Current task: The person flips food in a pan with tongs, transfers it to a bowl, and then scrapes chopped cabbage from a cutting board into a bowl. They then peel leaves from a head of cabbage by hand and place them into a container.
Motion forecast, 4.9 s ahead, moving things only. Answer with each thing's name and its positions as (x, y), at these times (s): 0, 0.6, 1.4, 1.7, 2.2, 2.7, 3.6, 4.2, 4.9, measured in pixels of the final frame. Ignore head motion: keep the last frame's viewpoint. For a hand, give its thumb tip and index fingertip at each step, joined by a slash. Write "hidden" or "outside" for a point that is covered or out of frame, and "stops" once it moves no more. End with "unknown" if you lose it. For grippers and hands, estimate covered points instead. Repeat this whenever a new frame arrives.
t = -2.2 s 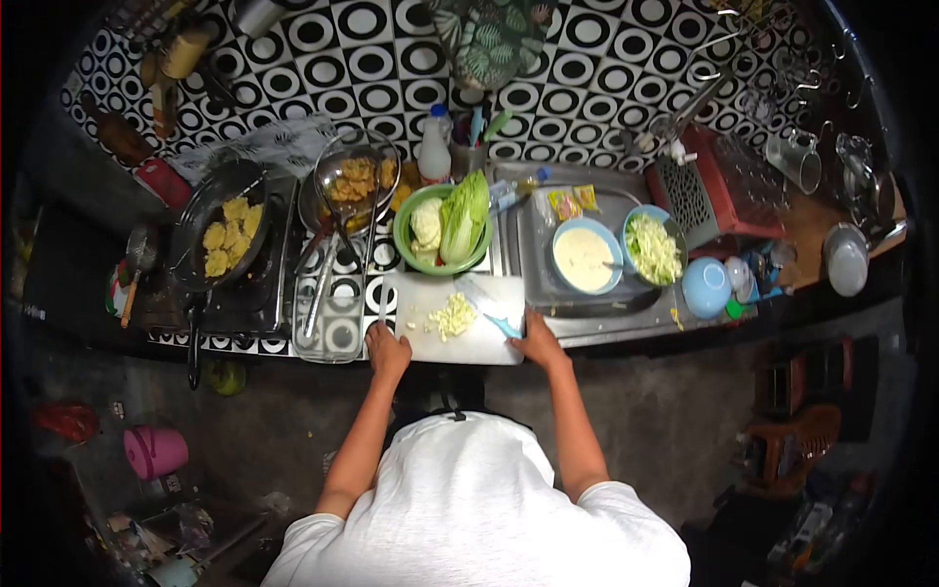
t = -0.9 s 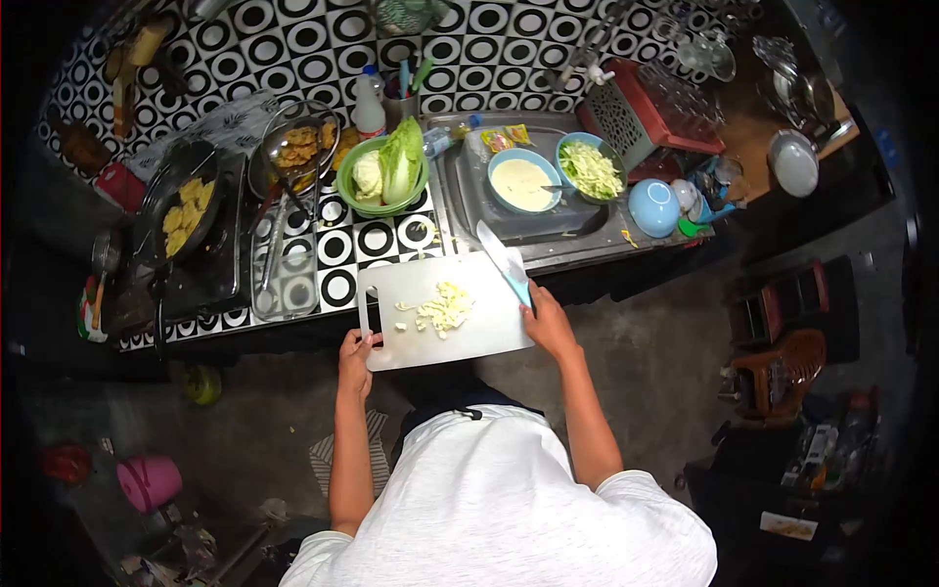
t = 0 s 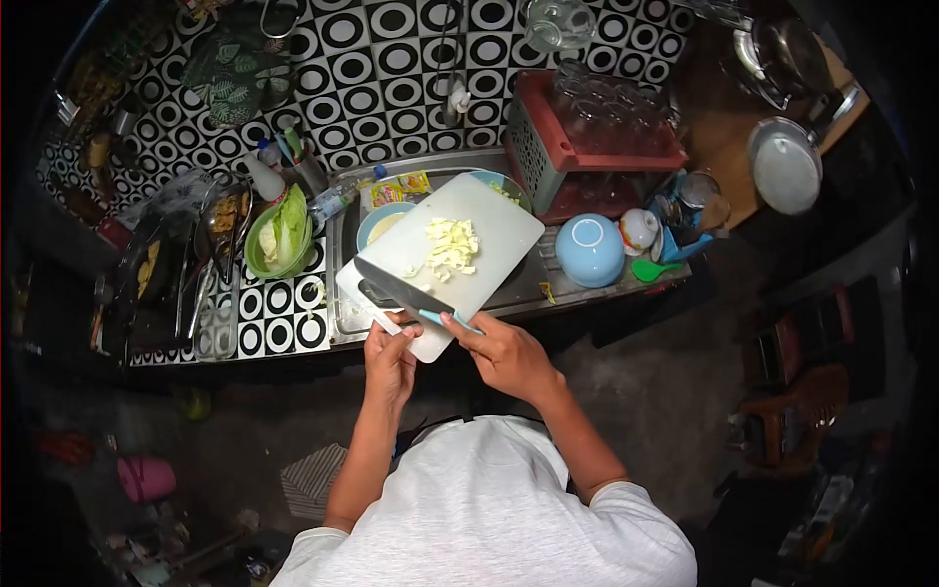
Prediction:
white cutting board: (440, 266) (444, 255) (437, 261) (429, 256) (376, 265) (277, 340) (290, 322) (290, 314) (274, 311)
knife with light blue handle: (418, 298) (441, 269) (480, 213) (494, 200) (476, 208) (315, 326) (301, 323) (286, 308) (265, 295)
pile of chopped cabbage: (450, 248) (443, 241) (485, 202) (488, 212) stops
left hand: (411, 328)/(400, 317) (443, 318)/(425, 312) (438, 323)/(419, 318) (417, 328)/(398, 323) (352, 339)/(339, 330) (233, 386)/(233, 373) (252, 337)/(257, 331) (251, 337)/(244, 329) (256, 317)/(245, 302)
right hand: (475, 346)/(445, 315) (501, 308)/(472, 283) (514, 246)/(499, 226) (519, 233)/(508, 212) (497, 246)/(488, 220) (362, 365)/(343, 338) (327, 359)/(321, 333) (323, 338)/(305, 311) (294, 315)/(292, 281)

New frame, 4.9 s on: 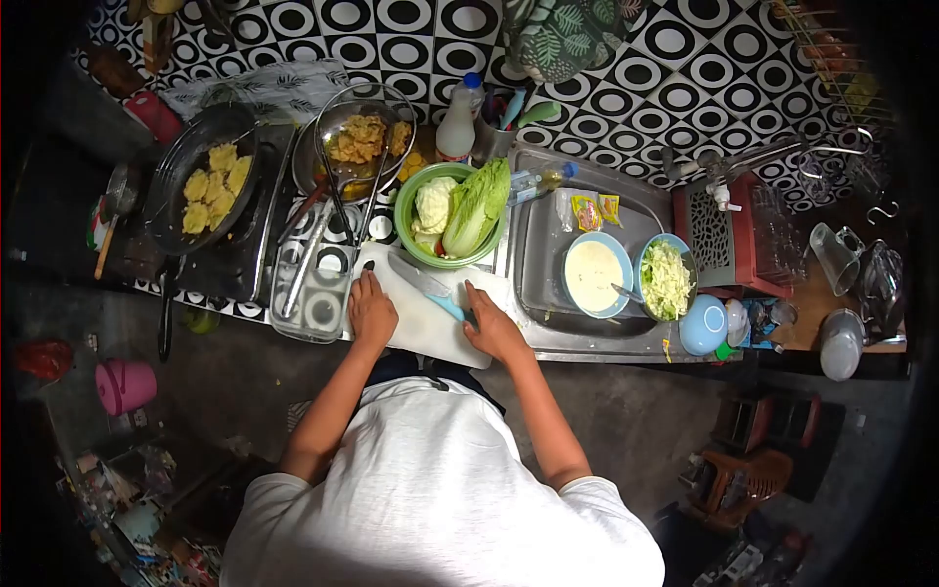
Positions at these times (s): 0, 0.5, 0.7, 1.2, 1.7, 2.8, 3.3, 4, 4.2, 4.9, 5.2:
pale head of cabbage: (434, 205) (434, 205) (434, 205) (434, 205) (429, 213) (436, 211) (436, 213) (417, 197) (413, 224) (390, 256) (377, 259)
left hand: (387, 299)/(372, 274) (392, 284)/(378, 256) (389, 277)/(380, 255) (384, 259)/(386, 246) (408, 252)/(406, 228) (412, 251)/(412, 227) (413, 250)/(412, 226) (397, 220)/(402, 201) (383, 226)/(418, 213) (399, 282)/(390, 222) (388, 283)/(377, 224)
right hand: (467, 326)/(472, 282) (469, 285)/(476, 248) (442, 238)/(447, 194) (433, 208)/(436, 172) (442, 224)/(434, 180) (449, 216)/(441, 190) (450, 224)/(432, 181) (441, 215)/(430, 166) (426, 248)/(421, 200) (410, 280)/(422, 266) (398, 279)/(407, 273)

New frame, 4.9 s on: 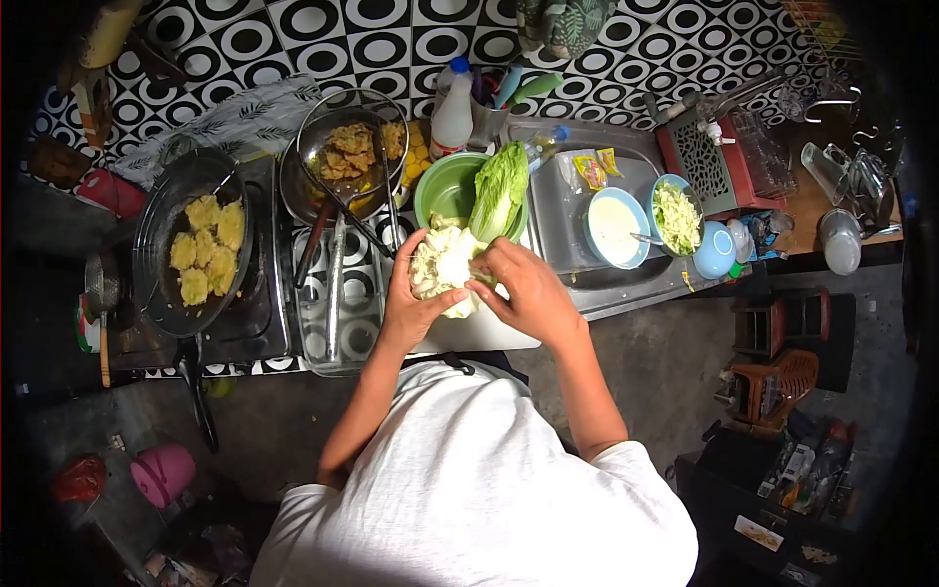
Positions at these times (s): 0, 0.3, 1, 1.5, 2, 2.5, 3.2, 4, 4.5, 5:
pale head of cabbage: (446, 267) (433, 274) (438, 284) (447, 299) (471, 292) (525, 322) (534, 357) (445, 389) (402, 403) (421, 410)
left hand: (464, 291)/(428, 231) (453, 295)/(415, 236) (443, 304)/(416, 244) (435, 309)/(423, 261) (442, 291)/(435, 263) (543, 352)/(496, 282) (561, 382)/(493, 352) (469, 411)/(386, 376) (417, 401)/(373, 404) (424, 406)/(401, 417)
right hand: (477, 286)/(486, 269) (465, 288)/(474, 280) (478, 251)/(488, 252) (522, 214)/(531, 211) (489, 343)/(510, 264) (539, 352)/(549, 272) (555, 377)/(562, 315) (491, 401)/(492, 338) (449, 429)/(441, 400) (460, 435)/(463, 417)

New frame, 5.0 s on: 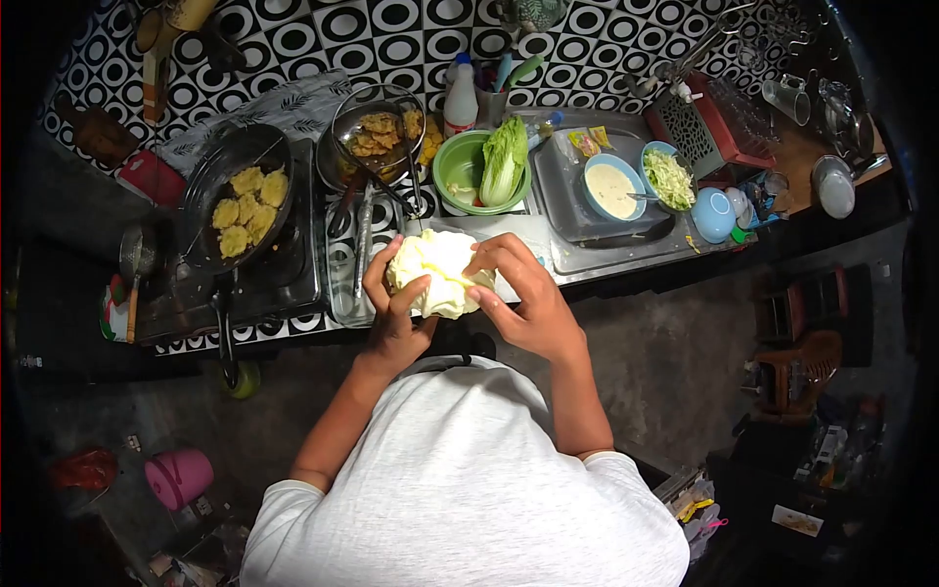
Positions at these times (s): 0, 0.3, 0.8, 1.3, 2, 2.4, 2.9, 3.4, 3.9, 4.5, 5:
pale head of cabbage: (437, 273) (441, 270) (434, 268) (420, 262) (457, 271) (469, 281) (457, 287) (436, 283) (418, 273) (434, 268) (465, 268)
left hand: (442, 300)/(419, 270) (452, 301)/(401, 242) (433, 287)/(403, 244) (395, 272)/(381, 239) (432, 296)/(415, 234) (458, 300)/(440, 236) (444, 295)/(436, 245) (436, 287)/(413, 255) (420, 272)/(395, 247) (432, 272)/(406, 241) (442, 284)/(433, 235)
right hand: (473, 291)/(474, 269) (472, 279)/(479, 266) (469, 273)/(475, 264) (469, 284)/(473, 219) (492, 305)/(482, 218) (508, 308)/(487, 225) (481, 289)/(486, 206) (456, 293)/(434, 233) (436, 274)/(414, 231) (459, 273)/(431, 213) (490, 273)/(470, 221)

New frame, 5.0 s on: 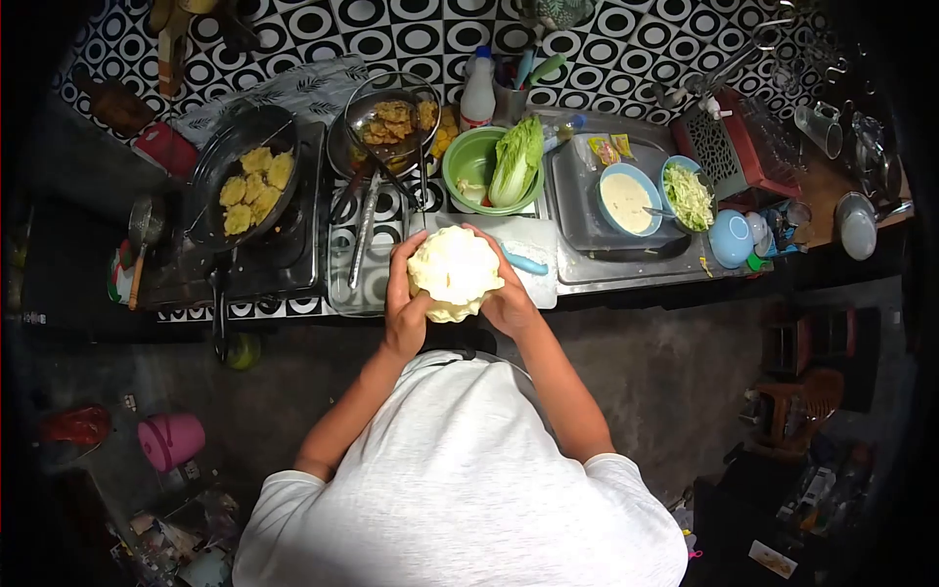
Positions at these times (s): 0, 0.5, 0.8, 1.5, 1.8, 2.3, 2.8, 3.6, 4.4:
pale head of cabbage: (455, 273) (482, 272) (493, 281) (531, 288) (541, 291) (531, 292) (493, 292) (442, 272) (453, 263)
left hand: (429, 288)/(425, 236) (455, 292)/(452, 238) (473, 304)/(461, 248) (534, 311)/(498, 261) (527, 319)/(508, 269) (523, 311)/(499, 270) (499, 311)/(458, 267) (399, 272)/(403, 244) (419, 266)/(426, 229)
right hand: (480, 281)/(467, 224) (502, 278)/(495, 229) (509, 284)/(498, 237) (533, 291)/(530, 243) (546, 295)/(541, 243) (529, 289)/(521, 246) (484, 286)/(484, 246) (459, 259)/(452, 223) (459, 267)/(468, 227)

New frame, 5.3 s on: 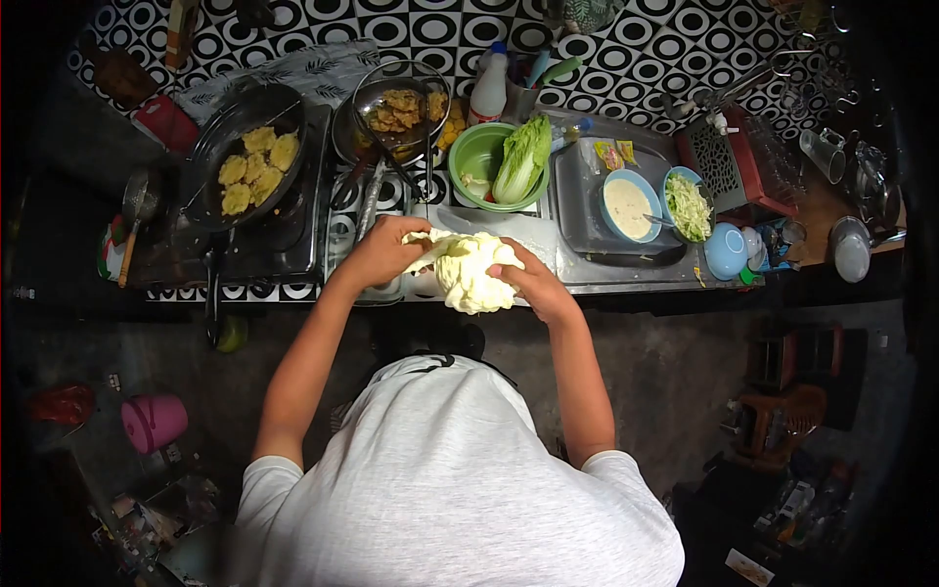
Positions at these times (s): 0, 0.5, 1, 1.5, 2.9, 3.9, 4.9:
pale head of cabbage: (472, 271) (475, 272) (475, 278) (478, 277) (478, 254) (484, 253) (469, 269)
left hand: (426, 254)/(434, 243) (451, 252)/(455, 234) (448, 266)/(466, 240) (454, 257)/(462, 244) (456, 228)/(418, 185) (468, 245)/(473, 205) (453, 265)/(449, 210)
right hand: (489, 270)/(487, 241) (476, 285)/(495, 236) (481, 294)/(486, 235) (494, 297)/(486, 235) (525, 245)/(507, 227) (520, 251)/(504, 223) (444, 312)/(463, 233)

